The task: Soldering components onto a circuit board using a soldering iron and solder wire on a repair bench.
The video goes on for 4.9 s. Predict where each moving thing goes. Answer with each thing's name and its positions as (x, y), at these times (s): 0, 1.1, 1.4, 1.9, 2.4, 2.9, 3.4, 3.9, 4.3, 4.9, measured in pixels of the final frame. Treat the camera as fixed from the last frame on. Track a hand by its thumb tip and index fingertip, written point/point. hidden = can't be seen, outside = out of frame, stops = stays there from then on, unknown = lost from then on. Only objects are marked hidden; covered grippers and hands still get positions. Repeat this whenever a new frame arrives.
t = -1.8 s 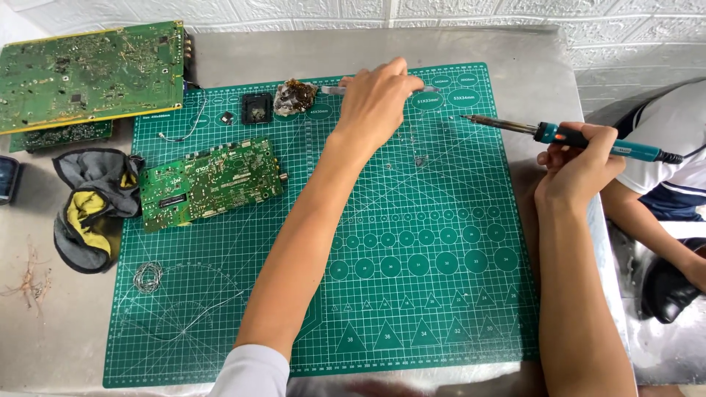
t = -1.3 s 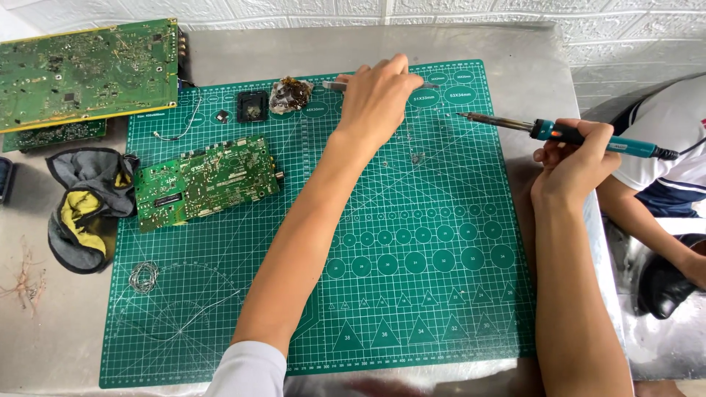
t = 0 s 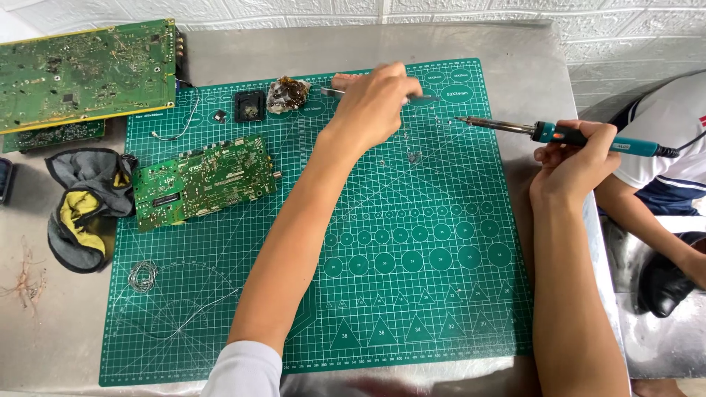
teal soldering iron: (557, 133) (556, 134) (559, 135) (562, 143) stops
metal tweezers: (379, 95) (384, 109) (396, 106) (393, 107) (386, 112) (378, 124) (374, 122) (382, 124) (376, 133) (377, 138)
left hand: (390, 109)/(416, 101) (408, 115)/(421, 113) (409, 123)/(434, 122) (405, 116)/(427, 115) (398, 122)/(419, 116) (391, 134)/(416, 117) (385, 134)/(410, 119) (394, 139)/(413, 133) (385, 141)/(407, 135) (385, 149)/(413, 138)
right hand: (587, 129)/(570, 134) (588, 130)/(570, 134) (589, 130)/(570, 134) (591, 132)/(576, 140) (595, 134)/(581, 146) stops

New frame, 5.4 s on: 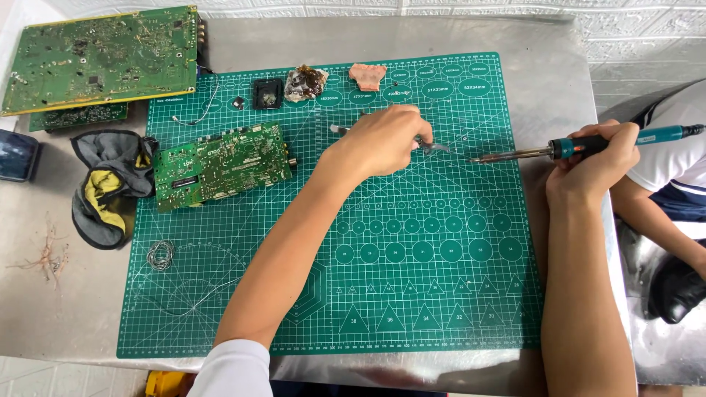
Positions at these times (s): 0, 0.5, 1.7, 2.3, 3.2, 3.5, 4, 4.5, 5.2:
teal soldering iron: (576, 147) (574, 146) (564, 142) (558, 142) (559, 140) (561, 140) (566, 143) stops
metal tweezers: (392, 140) (390, 139) (389, 137) (390, 139) (390, 137) (391, 137) (391, 138) (391, 139) (398, 125)
left hand: (406, 149)/(425, 146) (406, 148)/(424, 149) (419, 147)/(425, 151) (418, 149)/(424, 151) (419, 149)/(427, 147) (419, 151)/(427, 150) (420, 152)/(428, 150) (420, 153)/(428, 152) (418, 133)/(433, 126)
right hand: (612, 131)/(596, 145) (610, 130)/(593, 144) (594, 126)/(579, 139) (590, 125)/(581, 136) (592, 124)/(586, 134) (595, 124)/(580, 135) (599, 128)/(584, 141) (597, 130)/(586, 142) (605, 125)/(590, 134)

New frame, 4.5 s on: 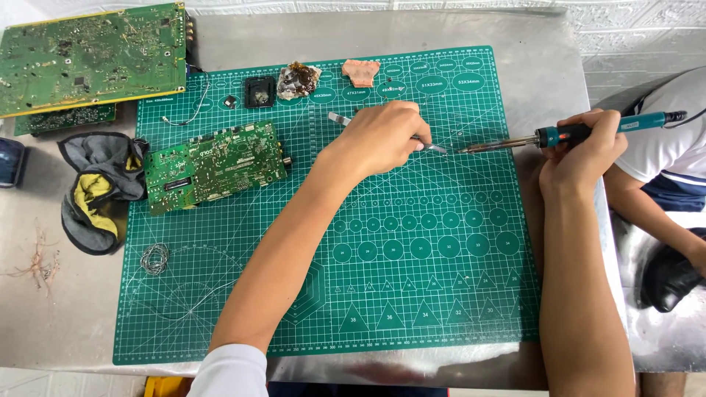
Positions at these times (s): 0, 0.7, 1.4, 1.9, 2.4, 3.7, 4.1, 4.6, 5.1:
metal tweezers: (387, 133) (393, 120) (401, 107) (403, 109) (406, 110) (388, 122) (385, 120) (389, 125) (397, 111)
left hand: (416, 148)/(424, 146) (413, 127)/(429, 119) (411, 127)/(441, 111) (414, 125)/(443, 118) (416, 132)/(448, 125) (396, 130)/(424, 121) (394, 127)/(422, 122) (398, 137)/(429, 128) (411, 127)/(438, 113)

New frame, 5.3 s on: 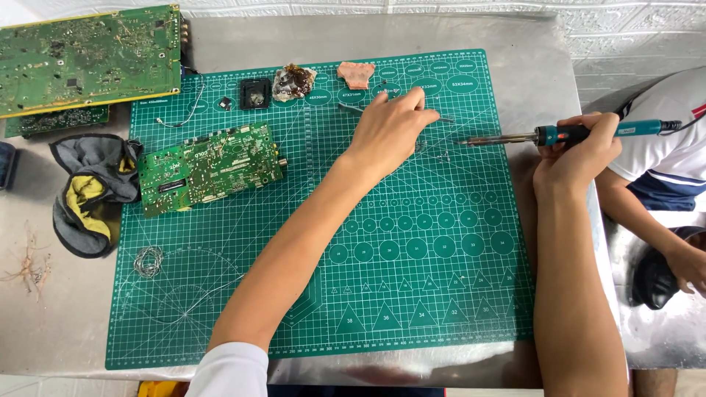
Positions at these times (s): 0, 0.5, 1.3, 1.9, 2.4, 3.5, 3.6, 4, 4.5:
left hand: (409, 131)/(434, 117) (407, 129)/(429, 123) (405, 134)/(432, 117) (404, 135)/(433, 117) (407, 136)/(432, 119) (407, 135)/(426, 126) (407, 133)/(426, 128) (405, 139)/(432, 123) (407, 133)/(425, 132)

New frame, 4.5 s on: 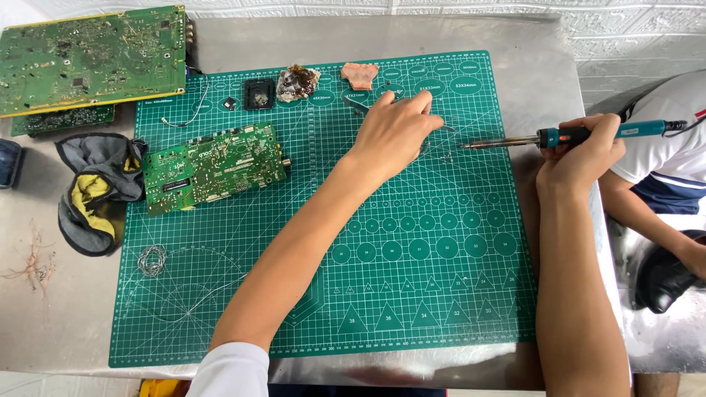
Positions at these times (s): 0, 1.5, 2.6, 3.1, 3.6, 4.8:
teal soldering iron: (564, 136) (547, 130) (532, 128) stops
metal tweezers: (398, 115) (372, 136) (377, 170) (376, 168) (375, 157) (374, 158)
left hand: (410, 134)/(427, 133) (382, 142)/(405, 139) (386, 181)/(405, 148) (395, 172)/(406, 146) (397, 152)/(402, 157) (394, 155)/(396, 167)
right hand: (596, 122)/(585, 128) (571, 118)/(553, 132) (553, 114)/(547, 131) (548, 113)/(541, 130) (547, 112)/(545, 134) (557, 111)/(547, 129)

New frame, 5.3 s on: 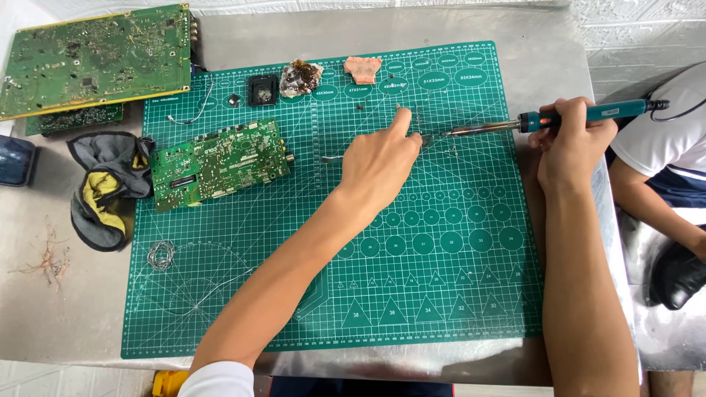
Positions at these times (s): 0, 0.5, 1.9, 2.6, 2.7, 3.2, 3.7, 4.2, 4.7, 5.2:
teal soldering iron: (545, 119) (547, 119) (557, 124) (557, 124) (558, 125) (555, 124) (558, 126) (565, 119) stops
metal tweezers: (378, 150) (378, 148) (382, 153) (383, 160) (384, 160) (382, 164) (385, 168) (424, 237) (397, 204) (401, 241)
left hand: (395, 148)/(396, 164) (398, 151)/(396, 164) (401, 153)/(400, 166) (408, 156)/(417, 142) (413, 156)/(418, 142) (414, 154)/(408, 155) (407, 160)/(412, 148) (447, 234)/(455, 231) (428, 203)/(431, 199) (435, 246)/(440, 247)
right hand: (565, 104)/(560, 123) (567, 102)/(557, 122) (580, 105)/(585, 115) (580, 105)/(578, 119) (581, 105)/(579, 118) (580, 104)/(582, 115) (585, 105)/(590, 116) stops

